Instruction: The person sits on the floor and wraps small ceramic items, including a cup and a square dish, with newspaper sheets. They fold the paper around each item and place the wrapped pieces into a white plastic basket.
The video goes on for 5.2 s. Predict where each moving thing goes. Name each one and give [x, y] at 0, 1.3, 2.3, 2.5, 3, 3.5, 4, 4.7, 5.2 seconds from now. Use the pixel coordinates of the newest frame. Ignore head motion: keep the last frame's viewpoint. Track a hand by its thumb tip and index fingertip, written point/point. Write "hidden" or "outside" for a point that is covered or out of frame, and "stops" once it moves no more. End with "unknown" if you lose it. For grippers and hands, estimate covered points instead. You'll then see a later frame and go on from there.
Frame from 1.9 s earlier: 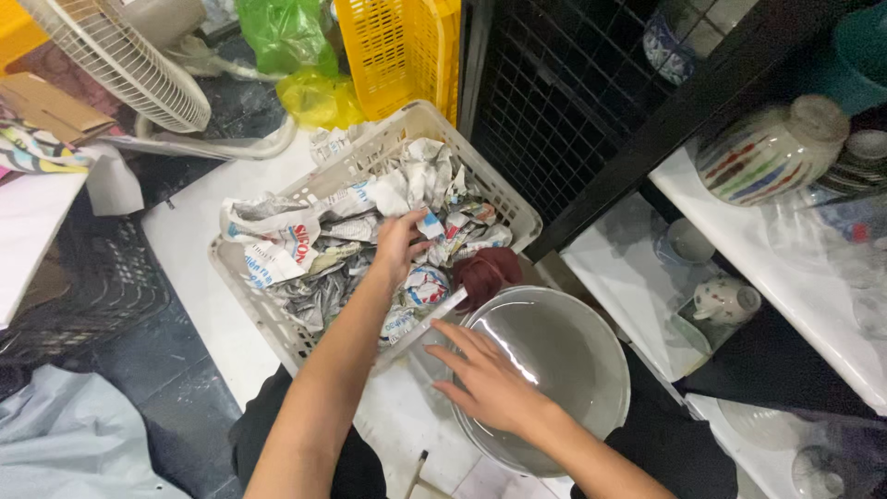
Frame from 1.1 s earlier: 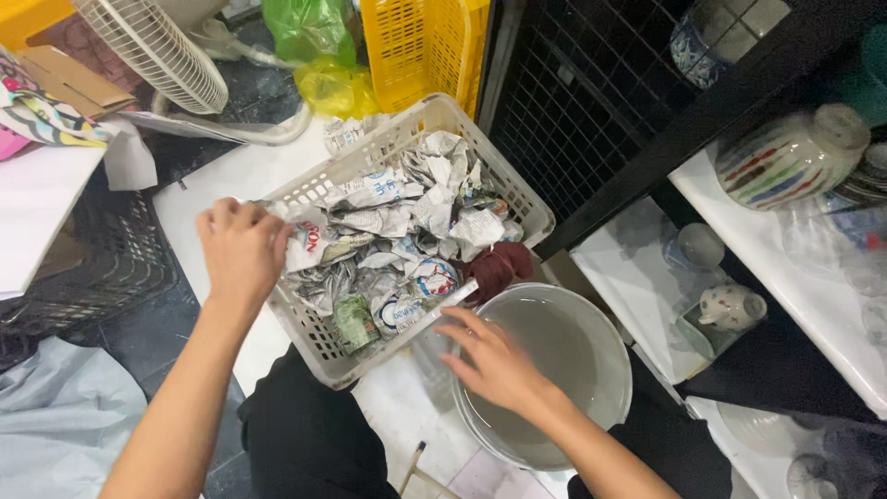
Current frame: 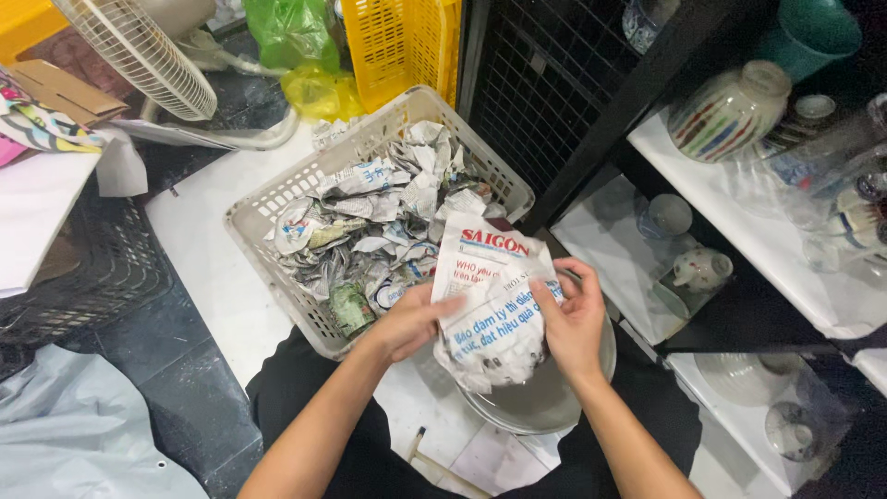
newspaper sheet with red SAIGON masthead: [491, 302] [481, 295] [459, 216] [478, 225] [492, 220] [474, 236] [484, 235] [493, 230] [499, 232]
blue ceramic cup: [665, 218] [665, 218] [665, 218] [665, 218] [665, 218] [665, 218] [665, 218] [669, 214] [645, 232]
left hand: [464, 298]/[477, 284] [408, 259]/[413, 246] [355, 229]/[382, 223] [398, 245]/[395, 238] [459, 297]/[431, 231] [461, 351]/[453, 330] [429, 333]/[451, 321] [450, 340]/[475, 336] [446, 337]/[464, 335]
right hand: [533, 284]/[555, 257] [581, 283]/[583, 267] [564, 284]/[572, 272] [569, 285]/[573, 276] [580, 277]/[579, 260] [557, 279]/[554, 271] [563, 277]/[568, 267] [620, 228]/[660, 211] [627, 228]/[645, 228]

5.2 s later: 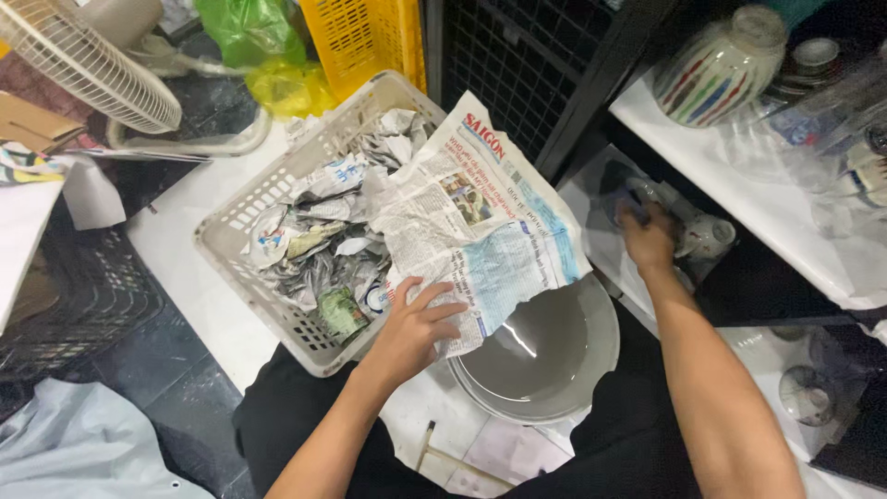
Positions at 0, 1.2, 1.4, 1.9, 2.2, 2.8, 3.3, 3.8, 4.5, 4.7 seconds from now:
newspaper sheet with red SAIGON masthead: [474, 229] [453, 231] [454, 226] [461, 231] [469, 232] [428, 251] [402, 245] [426, 228] [442, 225] [424, 246]
blue ceramic cup: [633, 205] [440, 303] [440, 300] [444, 316] [433, 321] [407, 306] [364, 287] [422, 305] [447, 301] [431, 293]
left hand: [431, 344]/[450, 341] [395, 320]/[395, 271] [412, 296]/[340, 270] [428, 312]/[401, 290] [438, 305]/[432, 275] [397, 283]/[419, 276] [363, 276]/[382, 266] [408, 289]/[420, 275] [451, 311]/[456, 285] [431, 291]/[441, 278]
right hand: [614, 204]/[633, 202] [454, 330]/[452, 265] [454, 330]/[450, 261] [450, 344]/[435, 279] [440, 356]/[428, 290] [418, 358]/[437, 276] [470, 316]/[451, 295] [501, 285]/[478, 269] [502, 281]/[499, 240] [455, 343]/[481, 246]

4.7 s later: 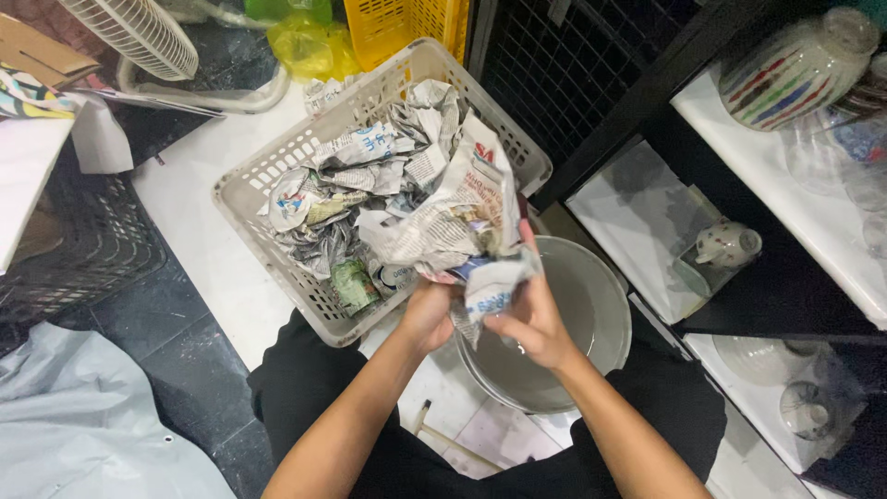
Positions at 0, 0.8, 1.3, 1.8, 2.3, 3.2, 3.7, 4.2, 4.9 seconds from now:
newspaper sheet with red SAIGON masthead: [460, 222] [502, 258] [493, 258] [558, 243] [522, 261] [514, 259] [490, 272] [526, 272] [496, 296]
left hand: [458, 269]/[468, 258] [480, 288]/[503, 290] [463, 294]/[477, 289] [499, 341]/[504, 307] [491, 321]/[470, 259] [513, 337]/[486, 292] [483, 297]/[470, 262] [515, 348]/[492, 306] [502, 328]/[491, 318]
right hand: [490, 322]/[525, 227] [496, 293]/[493, 273] [459, 314]/[473, 269] [530, 270]/[537, 246] [499, 300]/[508, 265] [509, 284]/[513, 269] [472, 352]/[479, 287] [497, 333]/[511, 273] [516, 295]/[495, 280]

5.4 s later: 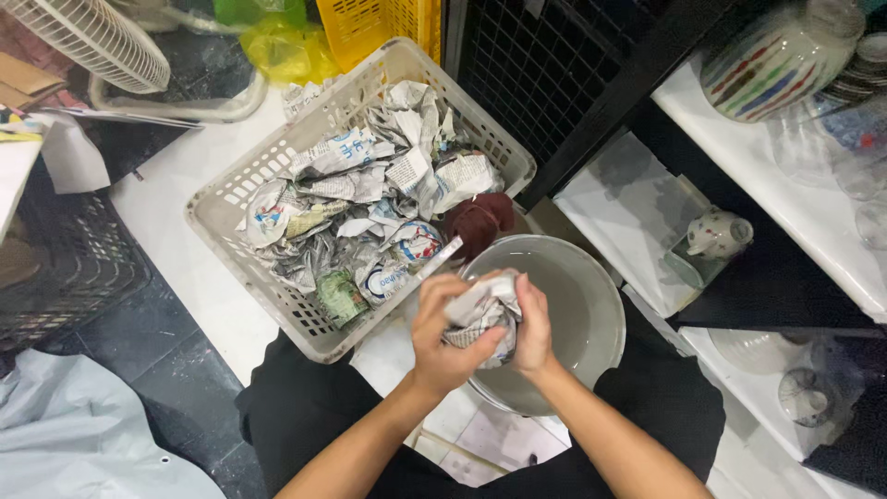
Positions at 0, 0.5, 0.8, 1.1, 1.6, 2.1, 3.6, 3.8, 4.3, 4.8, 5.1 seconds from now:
newspaper sheet with red SAIGON masthead: [484, 316] [488, 325] [490, 326] [472, 322] [472, 327] [480, 325] [453, 272] [417, 235] [383, 181] [393, 192] [404, 196]
small crumpled newspaper scrap: [409, 171] [409, 171] [409, 171] [409, 171] [409, 171] [409, 171] [409, 171] [409, 171] [406, 153] [404, 138] [403, 129]
left hand: [504, 327]/[479, 291] [508, 341]/[487, 328] [495, 335]/[492, 315] [447, 287]/[460, 306] [444, 272]/[451, 307] [458, 278]/[476, 304] [455, 255]/[454, 249] [414, 231]/[421, 230] [373, 166]/[373, 186] [389, 185]/[377, 205] [406, 193]/[397, 210]
right hand: [524, 269]/[482, 276] [512, 294]/[495, 289] [499, 302]/[495, 287] [461, 351]/[474, 290] [485, 304]/[478, 307] [483, 278]/[477, 301] [478, 238]/[457, 231] [432, 195]/[418, 197] [447, 217]/[411, 151] [450, 174]/[427, 155] [427, 151]/[419, 129]

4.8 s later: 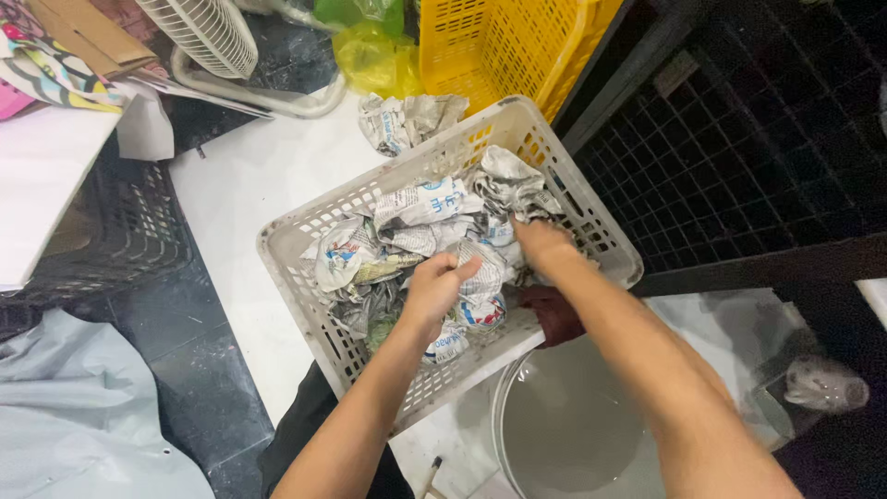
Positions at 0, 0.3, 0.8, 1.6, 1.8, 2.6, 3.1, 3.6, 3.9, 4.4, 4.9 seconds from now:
newspaper sheet with blue headline: [424, 211] [424, 211] [424, 211] [423, 241] [442, 242] [522, 445] [537, 410] [550, 404] [570, 396] [603, 374] [586, 353]
small crumpled newspaper scrap: [500, 206] [499, 193] [412, 156] hidden hidden hidden hidden hidden hidden hidden hidden
left hand: [474, 262]/[457, 281] [489, 270]/[474, 286] [528, 264]/[532, 268] [411, 252]/[400, 208] [423, 237]/[412, 220] [524, 407]/[514, 376] [569, 457]/[525, 358] [533, 421]/[534, 387] [524, 402]/[513, 356] [513, 389]/[514, 365] [422, 346]/[422, 339]
right hand: [531, 244]/[510, 216] [519, 223]/[516, 197] [520, 241]/[512, 209] [525, 270]/[519, 246] [523, 268]/[536, 231] outside/[577, 456] [601, 457]/[579, 435] [644, 433]/[626, 417] [694, 438]/[672, 421] [719, 450]/[696, 427] [769, 448]/[746, 424]

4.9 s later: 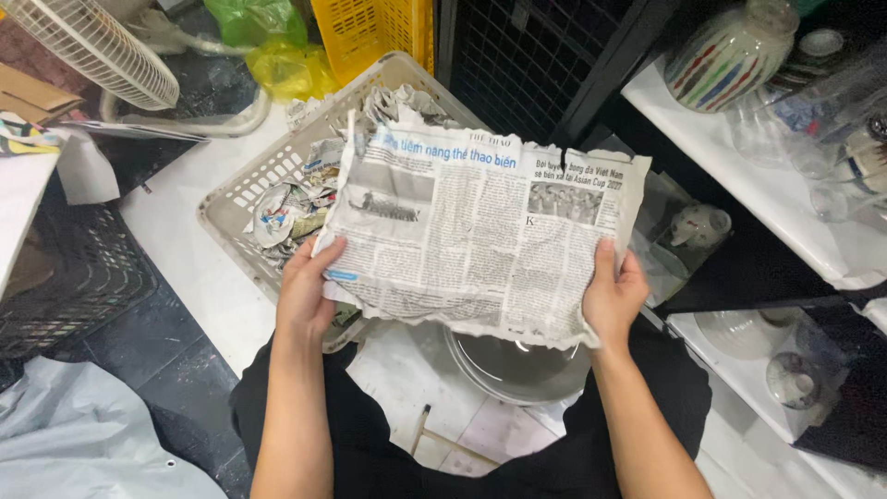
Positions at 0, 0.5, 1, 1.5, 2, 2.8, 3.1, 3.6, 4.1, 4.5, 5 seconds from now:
newspaper sheet with blue headline: [478, 229] [482, 230] [431, 215] [436, 205] [435, 202] [429, 183] [419, 187] [402, 193] [399, 175] [405, 186] [399, 185]
white teacup with colorful motifs: [699, 227] [699, 227] [699, 227] [699, 227] [699, 227] [705, 230] [669, 206] [545, 231] [457, 255] [468, 240] [456, 248]
left hand: [338, 241]/[338, 237] [331, 227]/[302, 216] [391, 261]/[318, 205] [452, 306]/[447, 265] [457, 310]/[444, 250] [443, 303]/[441, 238] [429, 299]/[429, 232] [389, 303]/[425, 239] [397, 285]/[343, 198] [391, 288]/[347, 200] [389, 258]/[415, 233]
right hand: [607, 242]/[596, 238] [588, 253]/[580, 250] [475, 308]/[479, 297] [487, 297]/[481, 295] [641, 243]/[657, 248] [691, 229]/[682, 234] [661, 224]/[651, 234] [573, 259]/[582, 282] [493, 272]/[495, 292] [497, 270]/[495, 288] [483, 278]/[479, 298]

